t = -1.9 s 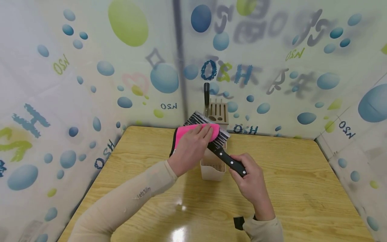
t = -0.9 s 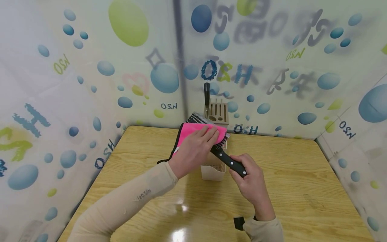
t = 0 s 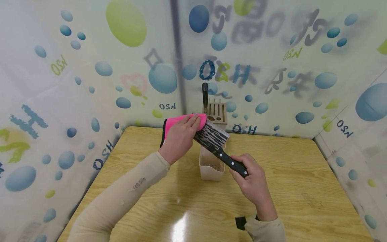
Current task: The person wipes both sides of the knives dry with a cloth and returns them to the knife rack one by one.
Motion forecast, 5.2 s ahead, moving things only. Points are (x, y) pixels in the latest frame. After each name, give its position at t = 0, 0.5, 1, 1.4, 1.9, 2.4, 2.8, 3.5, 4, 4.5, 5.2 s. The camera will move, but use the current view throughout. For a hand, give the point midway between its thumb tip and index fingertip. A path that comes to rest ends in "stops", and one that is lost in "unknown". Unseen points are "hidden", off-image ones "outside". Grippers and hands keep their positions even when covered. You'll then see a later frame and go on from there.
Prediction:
black-handled cleaver: (215, 144) (215, 144) (216, 141) (216, 144) (217, 140) (218, 139) (219, 136) (219, 134) (220, 133) (221, 133) (227, 132)
pink cloth with black trim: (181, 126) (174, 123) (181, 118) (181, 118) (183, 118) (183, 120) (191, 125) (200, 131) (203, 136) (198, 135) (177, 135)
left hand: (192, 124) (182, 119) (176, 113) (175, 109) (181, 113) (190, 123) (199, 128) (209, 137) (213, 142) (205, 139) (183, 137)
right hand: (226, 164) (228, 165) (232, 162) (236, 159) (241, 159) (237, 158) (237, 158) (236, 155) (235, 155) (237, 154) (244, 154)

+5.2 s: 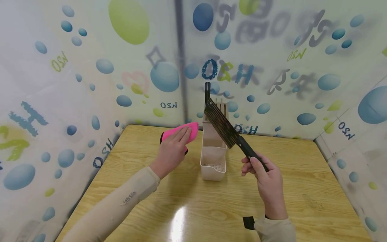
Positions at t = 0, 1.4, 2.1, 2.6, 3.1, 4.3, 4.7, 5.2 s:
black-handled cleaver: (230, 132) (244, 126) (246, 123) (249, 119) (251, 115) (247, 104) (245, 103) (241, 101)
pink cloth with black trim: (179, 135) (170, 149) (169, 155) (172, 156) stops
left hand: (185, 137) (176, 149) (187, 139) (200, 138) (205, 142) stops
right hand: (246, 155) (258, 148) (263, 140) (265, 130) (267, 124) (262, 99) (259, 94) (254, 87)

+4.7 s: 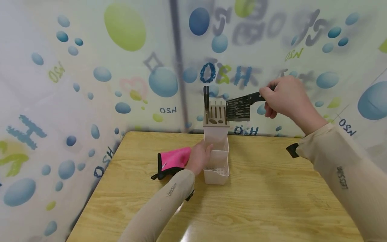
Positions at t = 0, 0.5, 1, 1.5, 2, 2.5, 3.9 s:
black-handled cleaver: (246, 105) (241, 103) (238, 104) (235, 103) (231, 103) (229, 107) hidden
right hand: (258, 96) (253, 89) (250, 87) (241, 82) (233, 84) (229, 90) unknown

